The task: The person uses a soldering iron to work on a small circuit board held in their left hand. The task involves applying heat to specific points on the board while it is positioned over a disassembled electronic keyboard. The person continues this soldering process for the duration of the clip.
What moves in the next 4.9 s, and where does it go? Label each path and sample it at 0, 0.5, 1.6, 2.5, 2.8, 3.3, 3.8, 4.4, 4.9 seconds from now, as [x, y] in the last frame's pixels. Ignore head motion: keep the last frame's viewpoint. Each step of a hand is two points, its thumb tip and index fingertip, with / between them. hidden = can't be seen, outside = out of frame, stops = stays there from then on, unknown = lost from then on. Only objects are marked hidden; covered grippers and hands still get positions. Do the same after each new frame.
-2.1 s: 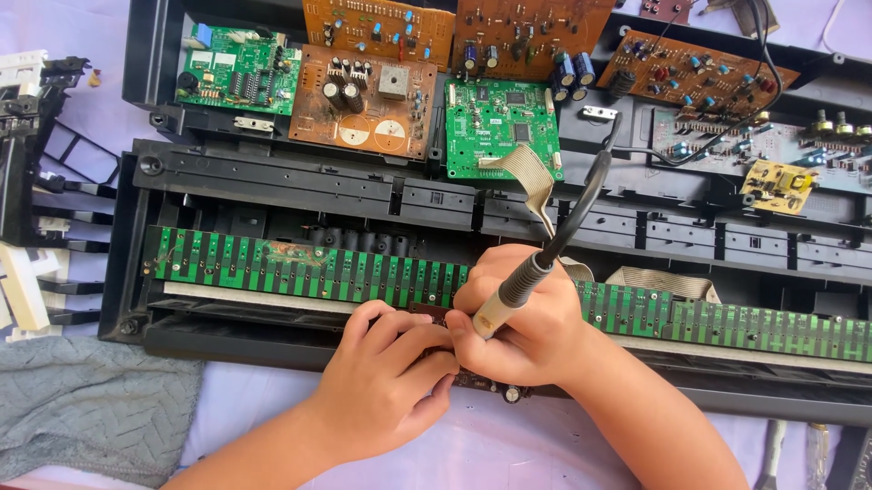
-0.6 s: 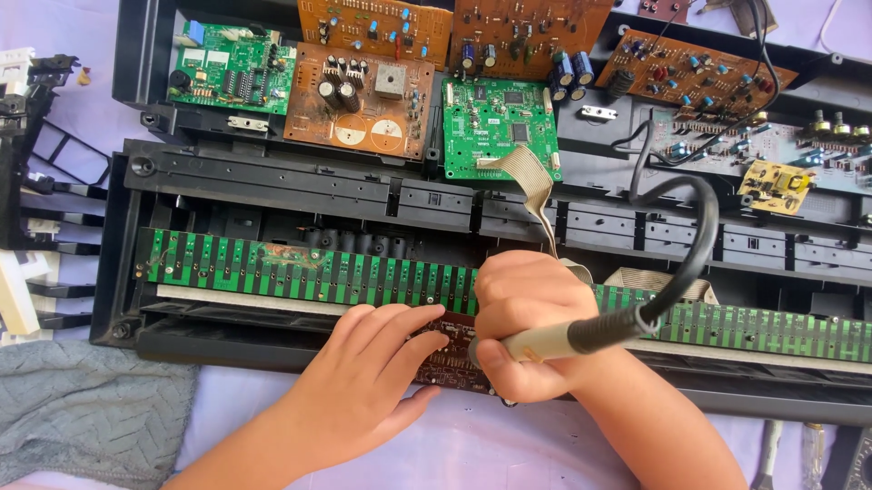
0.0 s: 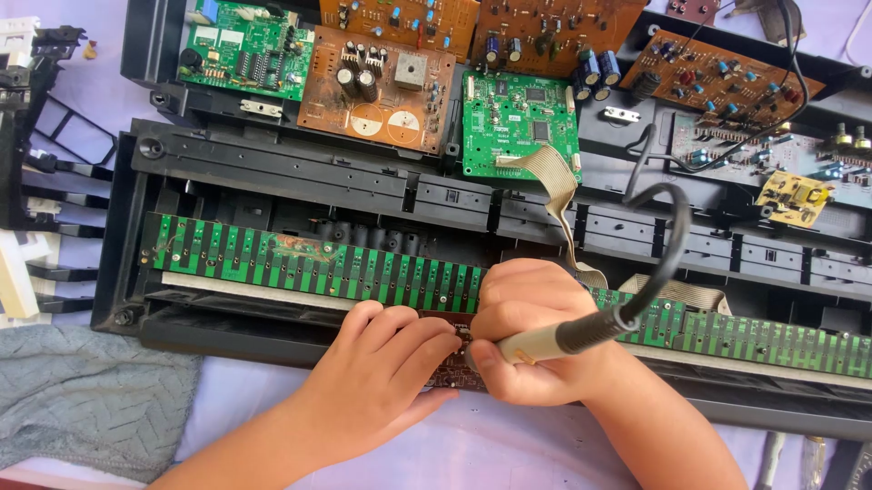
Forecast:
soldering iron: [540, 344] [543, 328] [538, 353] [547, 356] [541, 364] [526, 361] [543, 347] [530, 329] [533, 331]
right hand: [470, 339]/[486, 345] [476, 324]/[495, 336] [457, 362]/[470, 358] [459, 372]/[468, 358] [452, 389]/[462, 368] [447, 381]/[459, 362] [459, 361]/[469, 345] [455, 337]/[473, 342] [461, 332]/[478, 338]

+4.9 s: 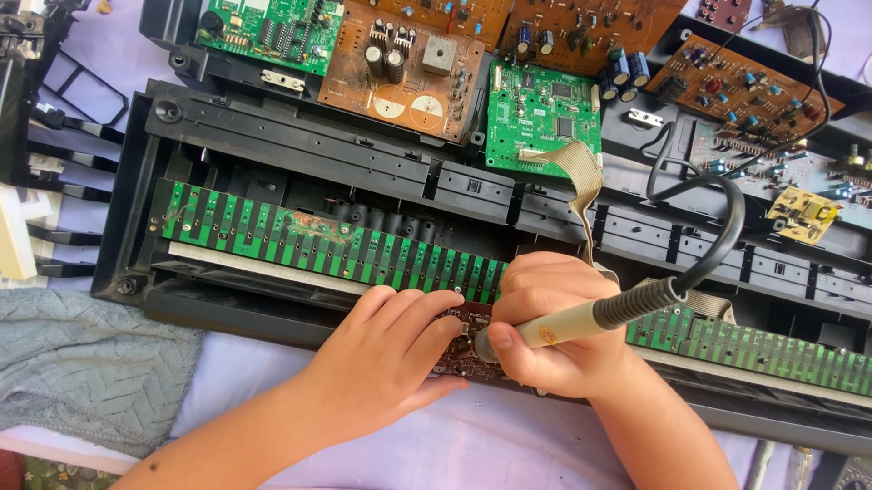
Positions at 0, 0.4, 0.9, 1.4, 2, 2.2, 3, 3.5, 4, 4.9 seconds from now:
soldering iron: [561, 327] [555, 313] [514, 287] [500, 286] [636, 341] [634, 334] [661, 297] [669, 305] [676, 311] [677, 310]
small dark brown circuit board: [467, 348] [474, 348] [477, 349] [481, 341] [490, 330] [492, 332] [498, 350] stops
left hand: [465, 383]/[451, 326] [467, 383]/[452, 325] [482, 398]/[453, 326] [485, 416]/[460, 354] [479, 402]/[456, 356] [475, 395]/[458, 350] outside/[482, 394] unknown
right hand: [490, 323]/[501, 330] [496, 310]/[513, 330] [478, 302]/[511, 326] [479, 303]/[527, 337] [578, 332]/[563, 352] [592, 328]/[572, 345] [628, 300]/[590, 316] [629, 306]/[592, 316] [637, 316]/[592, 323] [642, 305]/[605, 317]

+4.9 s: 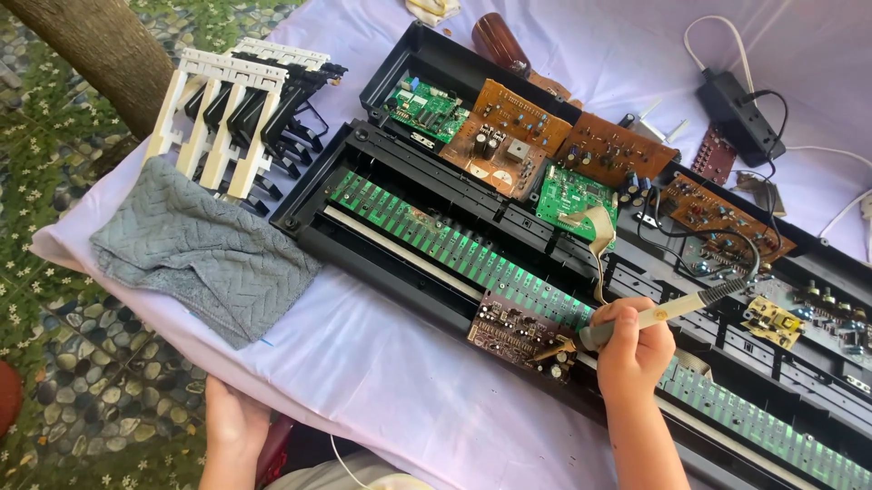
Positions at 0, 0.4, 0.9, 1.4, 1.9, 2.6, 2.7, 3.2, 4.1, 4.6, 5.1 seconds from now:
black smartphone: hidden hidden [229, 388] [244, 404] [233, 408] [248, 404] [247, 402] [246, 409] [232, 397] stops
left hand: [209, 365]/[243, 339] [210, 362]/[246, 339] [203, 371]/[243, 358] [217, 375]/[208, 376] [219, 388]/[197, 385] [199, 395]/[218, 367] [199, 395]/[213, 379] [203, 395]/[220, 391] [190, 392]/[207, 371] [187, 393]/[211, 370] [187, 392]/[211, 362]

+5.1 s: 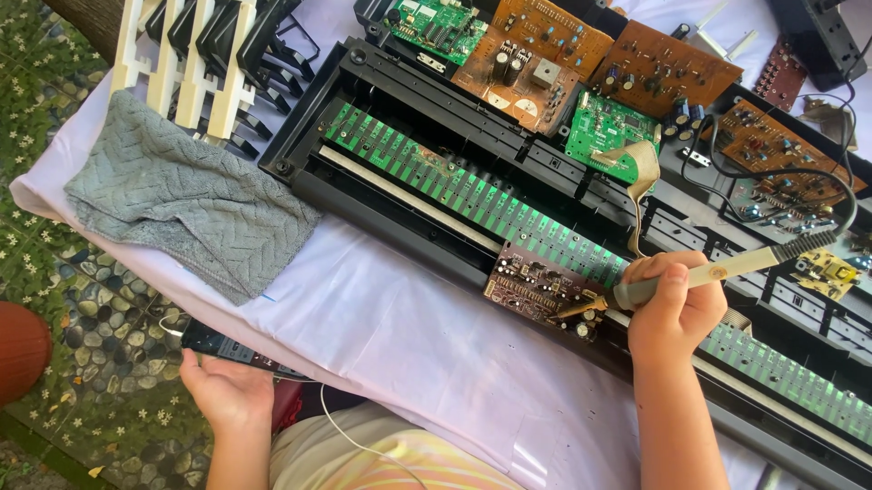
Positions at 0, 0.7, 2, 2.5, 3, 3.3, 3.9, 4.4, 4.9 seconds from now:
left hand: [190, 351]/[214, 319] [195, 343]/[221, 311] [202, 344]/[222, 318] [201, 344]/[221, 318] [201, 343]/[221, 310] [204, 344]/[224, 326] [209, 339]/[225, 310] [213, 335]/[229, 302] [213, 337]/[233, 304]

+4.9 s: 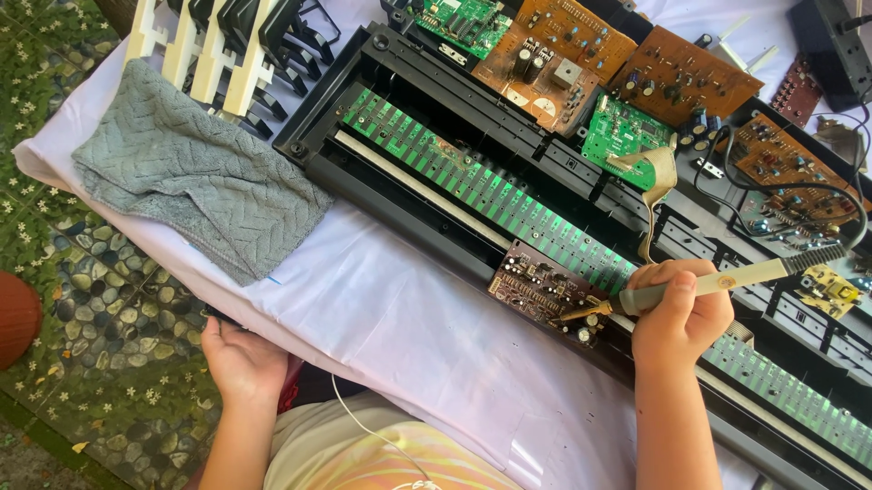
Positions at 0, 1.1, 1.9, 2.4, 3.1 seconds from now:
black smartphone: [226, 318] [245, 331] hidden hidden hidden
left hand: [215, 316]/[236, 284] [222, 331]/[245, 312] [237, 306]/[261, 278] [239, 312]/[266, 280] [190, 328]/[146, 292]

